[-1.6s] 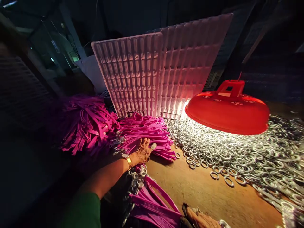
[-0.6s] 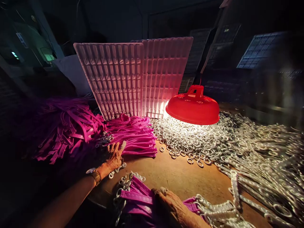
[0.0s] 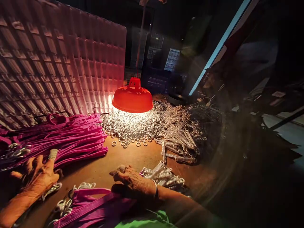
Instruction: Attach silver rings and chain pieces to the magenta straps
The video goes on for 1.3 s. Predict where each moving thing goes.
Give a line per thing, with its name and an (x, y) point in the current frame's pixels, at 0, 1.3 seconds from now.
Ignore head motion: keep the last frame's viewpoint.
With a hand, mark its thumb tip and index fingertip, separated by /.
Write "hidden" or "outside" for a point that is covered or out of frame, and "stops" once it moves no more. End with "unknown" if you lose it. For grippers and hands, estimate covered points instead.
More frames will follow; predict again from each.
bundle of magenta straps with chains: (101, 206) (111, 196)
left hand: (56, 166)/(56, 151) (103, 148)/(106, 149)
right hand: (116, 186)/(113, 179) (129, 152)/(125, 153)

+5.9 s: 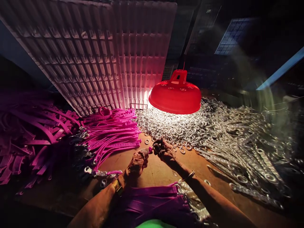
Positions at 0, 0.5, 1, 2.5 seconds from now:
magenta strap with clasp: (149, 151) (147, 154) (150, 156) (156, 202)
left hand: (148, 150)/(150, 153) (149, 151)/(150, 156) (155, 155)/(154, 159) (156, 193)/(149, 202)
right hand: (156, 144)/(156, 146) (155, 152)/(155, 150) (153, 149)/(156, 153) (168, 207)/(169, 210)

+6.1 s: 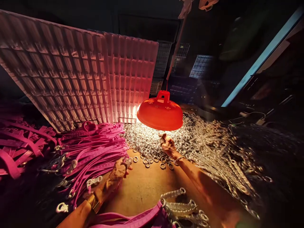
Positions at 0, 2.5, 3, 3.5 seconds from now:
magenta strap with clasp: (124, 163) (138, 168) (137, 175) outside
left hand: (131, 162)/(135, 161) (140, 165)/(140, 173) (143, 171)/(137, 178) outside

